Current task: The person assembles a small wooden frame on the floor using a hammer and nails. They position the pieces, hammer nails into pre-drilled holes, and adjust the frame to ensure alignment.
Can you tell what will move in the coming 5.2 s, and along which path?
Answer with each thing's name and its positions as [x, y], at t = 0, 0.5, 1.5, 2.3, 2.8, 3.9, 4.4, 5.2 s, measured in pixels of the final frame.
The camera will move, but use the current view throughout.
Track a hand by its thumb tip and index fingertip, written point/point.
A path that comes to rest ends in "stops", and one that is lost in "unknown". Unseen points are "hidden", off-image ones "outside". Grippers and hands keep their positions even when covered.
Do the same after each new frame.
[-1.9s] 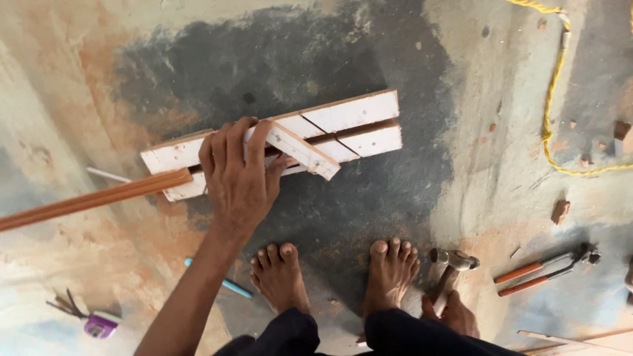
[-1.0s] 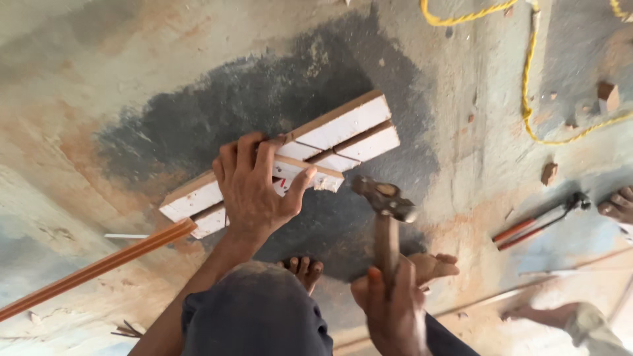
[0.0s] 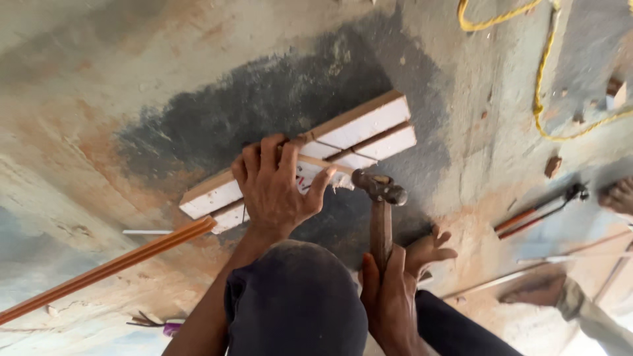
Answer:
white wooden frame (miter box): [301, 162] [306, 158] [311, 164] [300, 191] [282, 227] [291, 156] [239, 158] [294, 171]
ball-peen hammer with wooden handle: [381, 225] [547, 346] [383, 229] [350, 237] stops
left hand: [332, 163]/[299, 144] [334, 166]/[302, 141] [334, 170]/[304, 146] [334, 183]/[307, 151] [265, 250]/[202, 228] [209, 186]/[162, 180] [278, 148]/[194, 137] [232, 208]/[191, 210]
right hand: [368, 262]/[383, 252] [395, 272]/[396, 265] [368, 259]/[380, 256] [394, 220]/[421, 183] [423, 210]/[409, 160] [392, 161]/[415, 108] [332, 248]/[323, 206] [403, 177]/[429, 163]

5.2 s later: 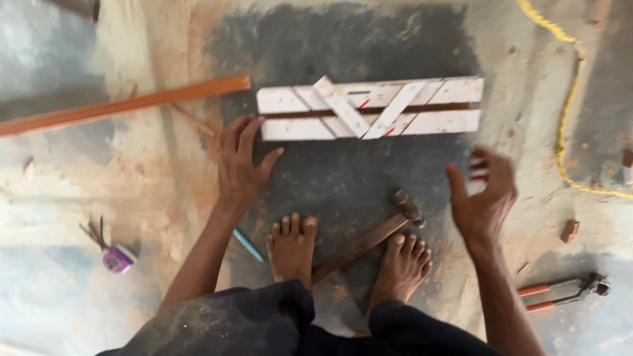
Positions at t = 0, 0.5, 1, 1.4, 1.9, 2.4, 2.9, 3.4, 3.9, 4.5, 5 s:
white wooden frame (miter box): [370, 109] [370, 102] [378, 103] [397, 100] [486, 140] [478, 143] stops
ball-peen hammer with wooden handle: [370, 240] [370, 240] [370, 240] [370, 240] [370, 240] [370, 240] [370, 240] [370, 240] [412, 255] [492, 238] [472, 218]
left hand: [286, 149]/[268, 115] [281, 128]/[270, 104] [275, 130]/[269, 105] [297, 127]/[291, 104] [386, 135]/[391, 109] [371, 147]/[377, 116] [393, 219]/[395, 204] [353, 186]/[357, 185] [423, 140]/[426, 134] [423, 138]/[425, 133] [424, 137]/[407, 140]
right hand: [445, 167]/[473, 146] [438, 134]/[460, 106] [453, 131]/[470, 106] [480, 130]/[500, 105] [553, 199]/[584, 177] [615, 310]/[614, 306] [472, 262]/[470, 261] [372, 250]/[375, 233] [397, 262]/[408, 244] [457, 260]/[466, 254] [456, 245]/[472, 249]

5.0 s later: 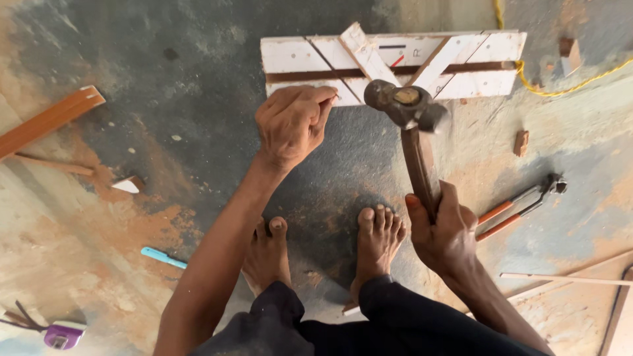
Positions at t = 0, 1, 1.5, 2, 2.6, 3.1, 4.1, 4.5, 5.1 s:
white wooden frame (miter box): [394, 69] [385, 82] [382, 92] [379, 102] [396, 84] [392, 79] [400, 84] [396, 80] [395, 72]
ball-peen hammer with wooden handle: [419, 158] [409, 180] [406, 184] [405, 183] [405, 206] [405, 213] [403, 196] [417, 163] [462, 151]
left hand: [337, 95]/[317, 110] [299, 114]/[277, 84] unknown
right hand: [412, 197]/[429, 192] [401, 214]/[410, 219] [402, 214]/[409, 220] [402, 216]/[408, 223] [401, 214]/[411, 200] [403, 214]/[411, 201] [404, 209]/[413, 196] [412, 200]/[425, 192] [434, 201]/[426, 212]

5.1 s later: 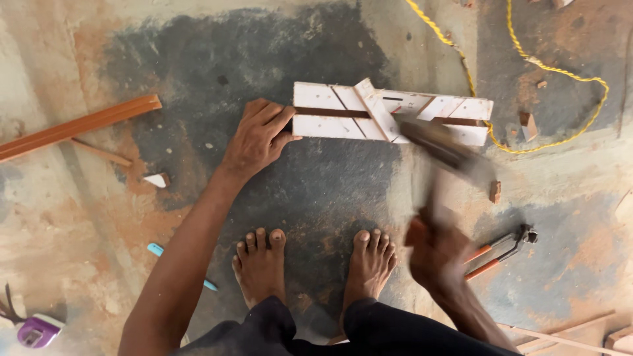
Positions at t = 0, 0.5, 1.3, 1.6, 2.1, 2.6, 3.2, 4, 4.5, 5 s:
white wooden frame (miter box): [392, 115] [392, 114] [394, 114] [393, 114] [392, 117] [392, 115] [392, 114] [389, 115] [374, 114] [374, 114]
ball-peen hammer with wooden handle: [443, 188] [529, 248] [478, 243] [394, 166] [480, 262] [371, 172] [360, 225] [346, 217] [357, 246] [357, 246]
left hand: [300, 137]/[296, 110] [299, 138]/[296, 109] [300, 135]/[296, 109] [298, 137]/[297, 108] [299, 135]/[295, 109] [301, 136]/[296, 109] [309, 141]/[297, 79] [291, 103]/[300, 73] [260, 134]/[258, 102] [218, 147]/[192, 124]
right hand: [422, 221]/[413, 234] [440, 220]/[442, 205] [421, 216]/[411, 221] [394, 195]/[404, 188] [402, 222]/[404, 214] [382, 211]/[392, 214] [363, 240]/[364, 253] [368, 240]/[375, 233] [494, 47]/[499, 46] [515, 65]/[520, 61]

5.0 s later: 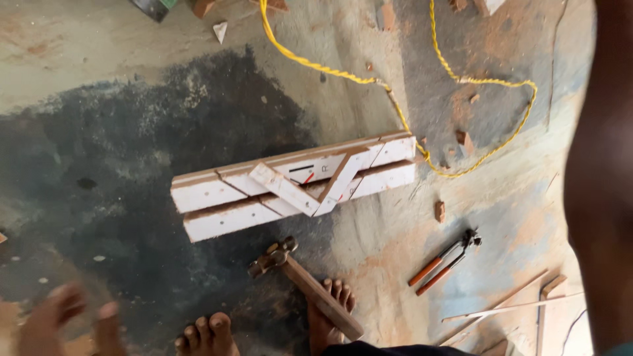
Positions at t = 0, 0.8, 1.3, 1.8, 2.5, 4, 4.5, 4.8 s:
yellow packet of nails: hidden [290, 281] [288, 285] [286, 295] [277, 287] [455, 237] stops
small steel nail: hidden hidden hidden hidden hidden hidden [340, 270] [330, 281]
left hand: [141, 299]/[101, 285] [287, 318]/[293, 303] [274, 305]/[289, 299] [275, 318]/[291, 308] [243, 294]/[274, 274] [439, 257]/[436, 232] [360, 278]/[359, 264] [340, 294]/[339, 282]
right hand: [449, 100]/[454, 93] [366, 273]/[331, 253] [342, 265]/[318, 264] [335, 261]/[314, 271] [323, 292]/[319, 268] [495, 274]/[493, 270] [491, 275]/[489, 272] [423, 249]/[424, 243]

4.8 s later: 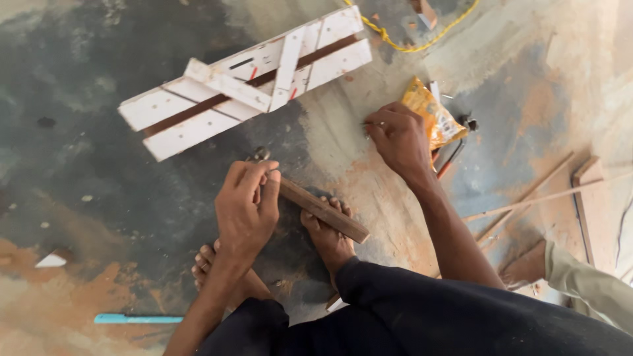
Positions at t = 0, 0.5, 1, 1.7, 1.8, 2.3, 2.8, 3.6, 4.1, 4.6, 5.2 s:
white wooden frame (miter box): [249, 83] [249, 83] [249, 83] [249, 83] [249, 83] [249, 83] [249, 83] [248, 87] [249, 83] [245, 83] [247, 99]
ball-peen hammer with wooden handle: [309, 202] [309, 202] [292, 193] [298, 203] [299, 203] [297, 156] [244, 125] [265, 122] [268, 119] [240, 122] [257, 111]
small steel nail: [271, 171] [277, 189] [120, 124] [152, 119] [161, 110] [168, 110] [166, 111] [161, 110] [161, 110] hidden hidden
left hand: [275, 174]/[273, 165] [267, 209]/[266, 193] [106, 126]/[103, 123] [143, 120]/[135, 119] [152, 119]/[145, 118] [160, 115]/[150, 116] [160, 116]/[150, 119] [144, 145]/[117, 112] [139, 143]/[114, 111] [142, 146]/[115, 119] [143, 152]/[118, 126]
right hand: [370, 125]/[369, 118] [278, 196]/[269, 188] [306, 221]/[316, 200] [308, 220]/[316, 230] [309, 220]/[317, 230] [308, 195]/[317, 192] [264, 173]/[282, 167] [280, 169]/[304, 170] [282, 167]/[306, 169] [267, 161]/[288, 153] [238, 161]/[254, 155]

